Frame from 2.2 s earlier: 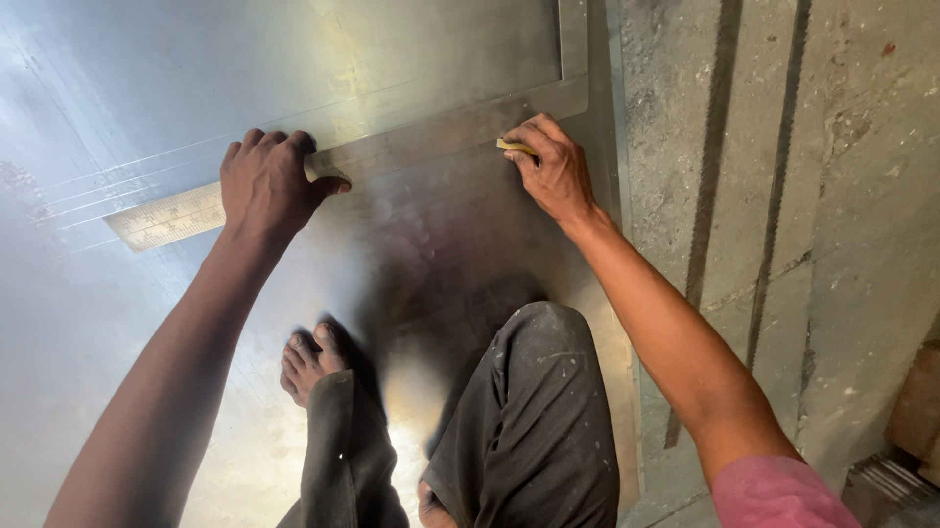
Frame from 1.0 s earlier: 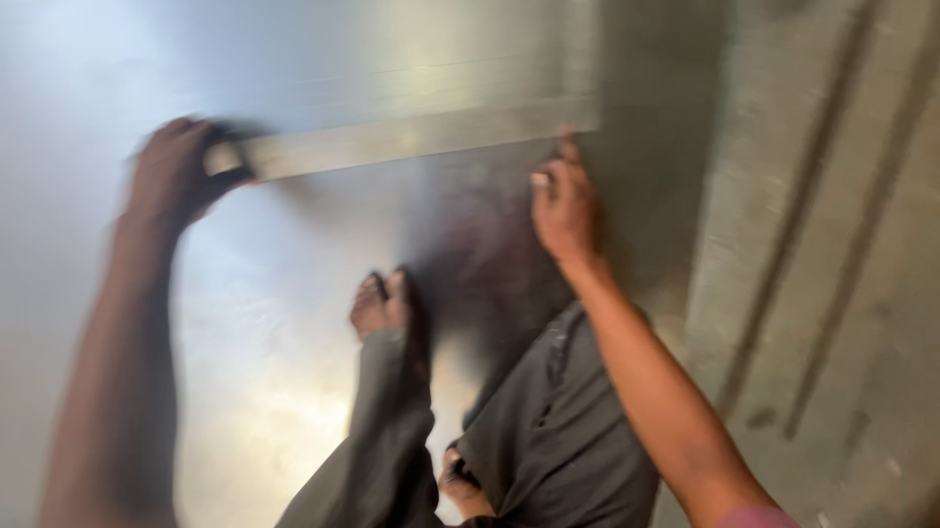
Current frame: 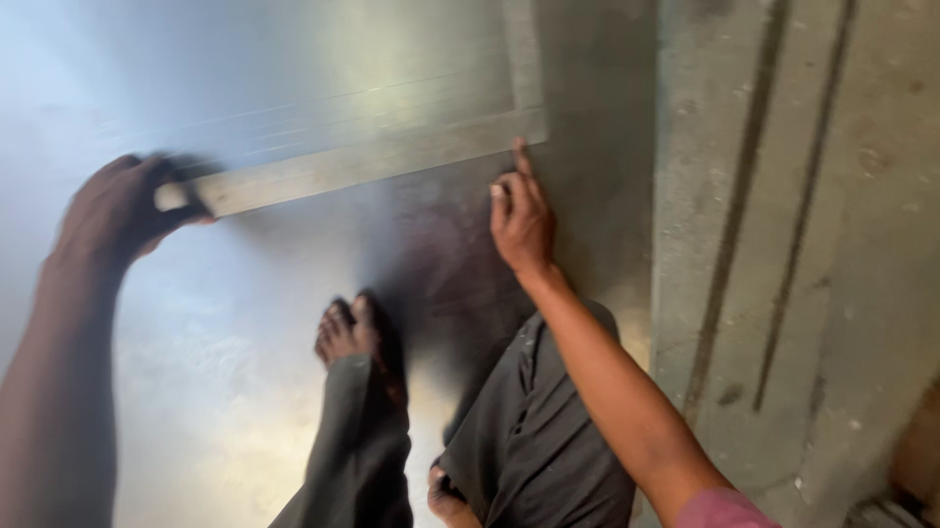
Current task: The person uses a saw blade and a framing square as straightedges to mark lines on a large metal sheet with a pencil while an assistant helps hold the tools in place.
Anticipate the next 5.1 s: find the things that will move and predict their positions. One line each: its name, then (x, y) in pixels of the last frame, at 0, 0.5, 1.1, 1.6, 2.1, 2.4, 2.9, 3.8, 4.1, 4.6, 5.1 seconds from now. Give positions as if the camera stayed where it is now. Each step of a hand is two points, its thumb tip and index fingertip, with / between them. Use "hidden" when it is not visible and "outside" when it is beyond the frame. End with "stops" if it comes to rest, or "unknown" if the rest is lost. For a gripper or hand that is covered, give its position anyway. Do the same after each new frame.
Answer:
steel framing square: (379, 160) (385, 159) (357, 239) (375, 220) (459, 146) (434, 138) (342, 193) (362, 213) (361, 210) (358, 206) (351, 204)
small yellow marking pencil: (498, 189) (499, 185) (555, 241) (617, 352) (610, 144) (568, 183) (577, 184) (535, 169) (545, 120) (539, 125) (571, 196)
left hand: (209, 221)/(186, 174) (214, 223)/(182, 182) (222, 318)/(172, 302) (256, 322)/(204, 317) (315, 203)/(282, 175) (299, 192)/(273, 161) (308, 198)/(263, 197) (332, 211)/(298, 219) (335, 208)/(295, 225) (335, 207)/(294, 215) (323, 206)/(283, 209)
right hand: (496, 180)/(501, 187) (500, 180)/(505, 186) (560, 242)/(558, 240) (626, 352)/(624, 338) (611, 140)/(617, 114) (571, 174)/(568, 166) (584, 191)/(575, 166) (541, 178)/(532, 139) (542, 123)/(540, 85) (537, 127)/(531, 92) (566, 202)/(566, 177)

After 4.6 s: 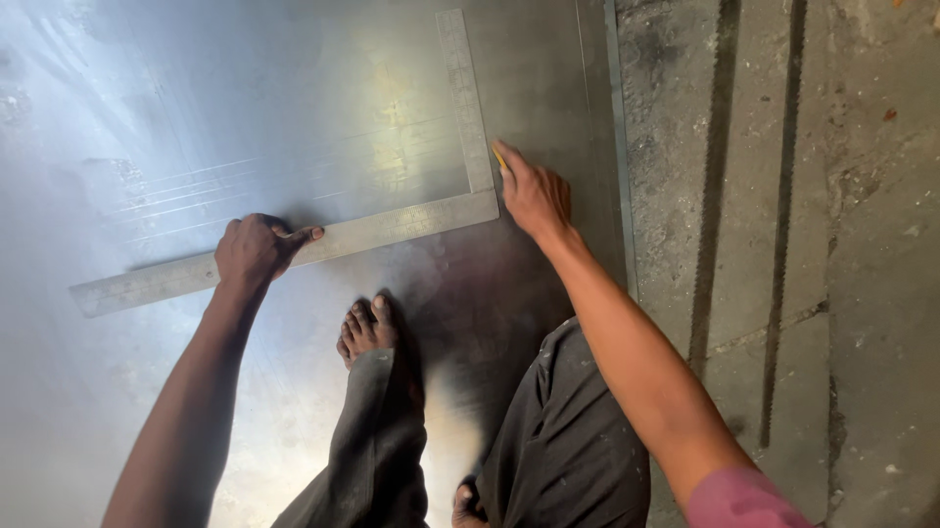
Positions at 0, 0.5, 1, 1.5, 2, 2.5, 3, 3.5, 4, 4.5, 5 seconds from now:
steel framing square: (347, 238) (340, 236) (413, 212) (195, 266) (191, 263) (198, 261) (195, 262) (193, 263) (194, 257) (206, 358) (250, 367)
small yellow marking pencil: (501, 158) (539, 224) (632, 251) (446, 266) (362, 254) (358, 254) (351, 251) (343, 248) (374, 286) (402, 320) (405, 361)
left hand: (324, 239)/(289, 246) (312, 237)/(279, 242) (369, 230)/(365, 225) (170, 306)/(131, 286) (148, 301)/(106, 276) (156, 295)/(118, 274) (154, 295)/(118, 267) (154, 298)/(117, 271) (154, 289)/(115, 268) (174, 396)/(148, 380) (212, 395)/(182, 373)
right hand: (499, 160)/(492, 130) (533, 229)/(534, 206) (651, 208)/(624, 207) (446, 273)/(442, 261) (364, 261)/(352, 249) (349, 259)/(348, 246) (343, 256)/(341, 244) (337, 254)/(336, 241) (365, 292)/(360, 288) (397, 315)/(401, 312) (399, 363)/(398, 354)

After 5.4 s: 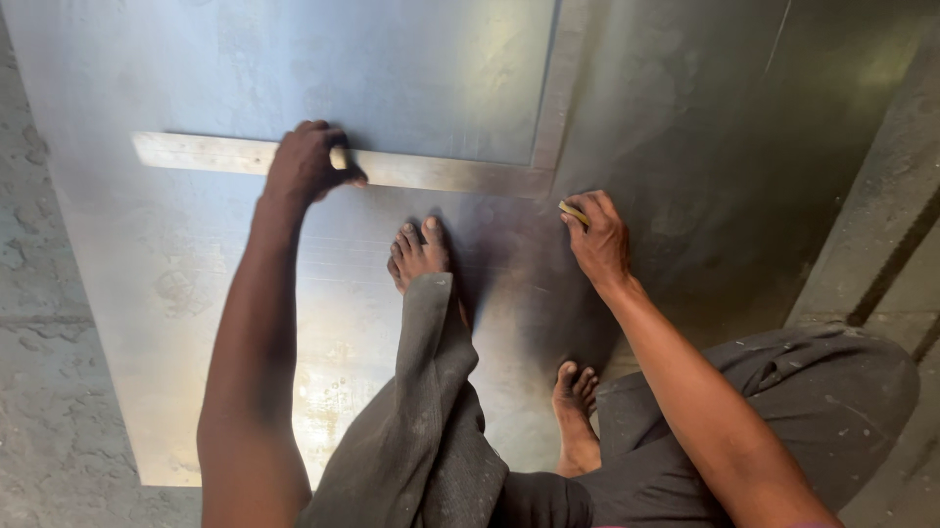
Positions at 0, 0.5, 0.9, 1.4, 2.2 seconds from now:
steel framing square: (408, 172) (401, 173) (399, 177) (396, 177) (391, 187)
small yellow marking pencil: (574, 213) (563, 213) (555, 213) (545, 208) (573, 225)
left hand: (364, 187)/(346, 153) (355, 188)/(339, 162) (357, 192)/(341, 169) stops
right hand: (565, 214)/(569, 202) (554, 216)/(557, 204) (546, 218)/(551, 207) (552, 211)/(551, 215) (576, 227)/(572, 223)

